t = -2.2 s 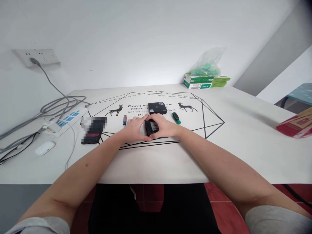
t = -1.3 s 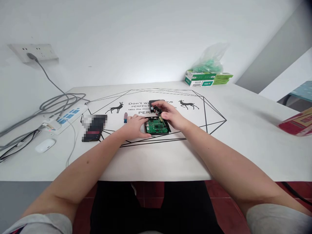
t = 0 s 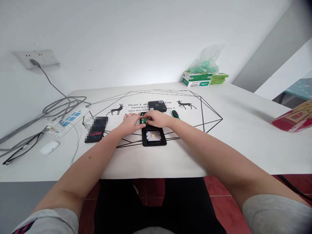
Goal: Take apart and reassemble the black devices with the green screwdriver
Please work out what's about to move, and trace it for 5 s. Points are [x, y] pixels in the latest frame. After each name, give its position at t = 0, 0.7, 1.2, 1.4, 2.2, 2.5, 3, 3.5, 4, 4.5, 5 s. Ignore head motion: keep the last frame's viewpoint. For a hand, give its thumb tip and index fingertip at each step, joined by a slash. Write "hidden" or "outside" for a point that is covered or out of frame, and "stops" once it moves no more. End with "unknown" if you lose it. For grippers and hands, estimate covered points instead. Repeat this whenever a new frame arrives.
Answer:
green circuit board: [147, 120] [151, 121] [149, 114] [151, 115] [169, 117] [170, 119] [176, 124] stops
green and black screwdriver: [175, 115] [175, 115] hidden hidden hidden hidden [169, 108] [150, 116] [148, 117] stops
left hand: [144, 124]/[143, 119] [145, 125]/[144, 114] [141, 116]/[144, 115] [142, 114]/[145, 113] [144, 124]/[142, 120] [137, 111]/[137, 110] [147, 141]/[145, 132] [149, 141]/[147, 133] [149, 142]/[147, 134] [150, 142]/[148, 130] [150, 142]/[150, 129]
right hand: [147, 122]/[144, 121] [145, 120]/[144, 120] [148, 111]/[152, 112] [157, 107]/[160, 110] [174, 113]/[173, 109] [175, 112]/[174, 111] [166, 102]/[169, 95] [146, 110]/[146, 100] [144, 111]/[144, 101] [145, 110]/[144, 105] [154, 104]/[147, 105]

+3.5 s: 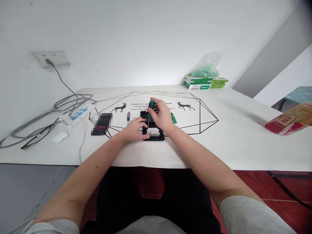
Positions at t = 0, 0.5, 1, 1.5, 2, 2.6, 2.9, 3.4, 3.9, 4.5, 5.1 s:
left hand: [149, 138]/[147, 130] [149, 138]/[147, 131] [149, 138]/[149, 127] [150, 138]/[150, 127] [149, 138]/[150, 128] [149, 138]/[149, 128] [149, 138]/[149, 128] [149, 138]/[149, 128] [148, 137]/[149, 128] [146, 131]/[148, 124] [146, 128]/[147, 128]
right hand: [147, 108]/[148, 99] [146, 108]/[146, 100] [147, 107]/[146, 104] [155, 102]/[148, 103] [150, 107]/[152, 103] [148, 109]/[151, 104] [151, 106]/[150, 102] [151, 106]/[153, 103] [155, 105]/[151, 101] [151, 108]/[156, 102] [151, 107]/[156, 99]

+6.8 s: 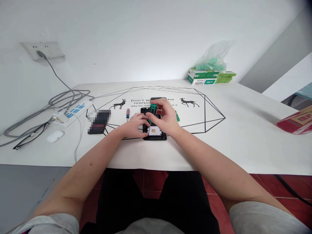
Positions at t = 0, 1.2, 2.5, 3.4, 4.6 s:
left hand: [146, 135]/[149, 129] [146, 135]/[149, 129] [147, 136]/[149, 122] stops
right hand: [148, 113]/[149, 104] [155, 106]/[150, 107] [152, 109]/[151, 102] [154, 108]/[152, 101] [150, 113]/[151, 102]

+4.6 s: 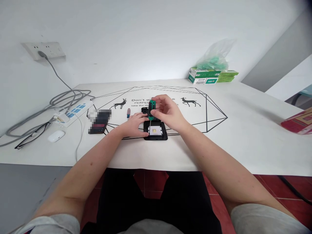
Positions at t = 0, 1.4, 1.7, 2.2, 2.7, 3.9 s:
green and black screwdriver: [152, 114] [159, 105] [159, 107] [162, 109] stops
left hand: [148, 136]/[152, 121] [140, 117]/[142, 118] [136, 115]/[139, 107] [149, 138]/[148, 129] stops
right hand: [151, 113]/[152, 101] [158, 103]/[164, 94] [158, 103]/[161, 95] [158, 107]/[159, 100] [157, 107]/[159, 100] [166, 100]/[163, 104]

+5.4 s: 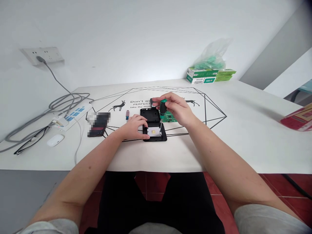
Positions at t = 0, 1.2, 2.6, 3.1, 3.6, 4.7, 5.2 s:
green and black screwdriver: [162, 111] [162, 111] [159, 108] [157, 108] [159, 108] [184, 113] [183, 112]
left hand: [149, 139]/[147, 130] [149, 138]/[147, 130] [148, 131]/[147, 127] [144, 124]/[143, 126] [136, 118]/[137, 118] [137, 118]/[136, 114] [147, 134]/[148, 122]
right hand: [162, 103]/[159, 101] [163, 100]/[160, 101] [160, 101]/[163, 95] [158, 103]/[162, 97] [159, 104]/[161, 98] [180, 106]/[182, 103] [169, 106]/[169, 104]

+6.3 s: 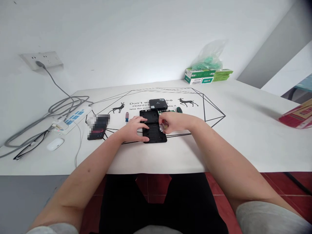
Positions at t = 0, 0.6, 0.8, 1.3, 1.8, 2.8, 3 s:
green circuit board: [169, 112] [169, 112] [169, 112] [165, 117] [166, 111] [148, 117] [148, 116]
silver metal plate with yellow pad: [164, 125] [167, 127] [167, 128] [170, 130] [170, 130] hidden hidden
left hand: [148, 141]/[149, 131] [146, 137]/[147, 133] [144, 133]/[146, 132] [142, 132]/[145, 132] [143, 126]/[143, 123] stops
right hand: [166, 133]/[162, 127] [173, 136]/[170, 132] [170, 134]/[168, 130] [171, 125]/[170, 125] [171, 111]/[170, 112] [152, 120]/[150, 122] [153, 120]/[150, 121]

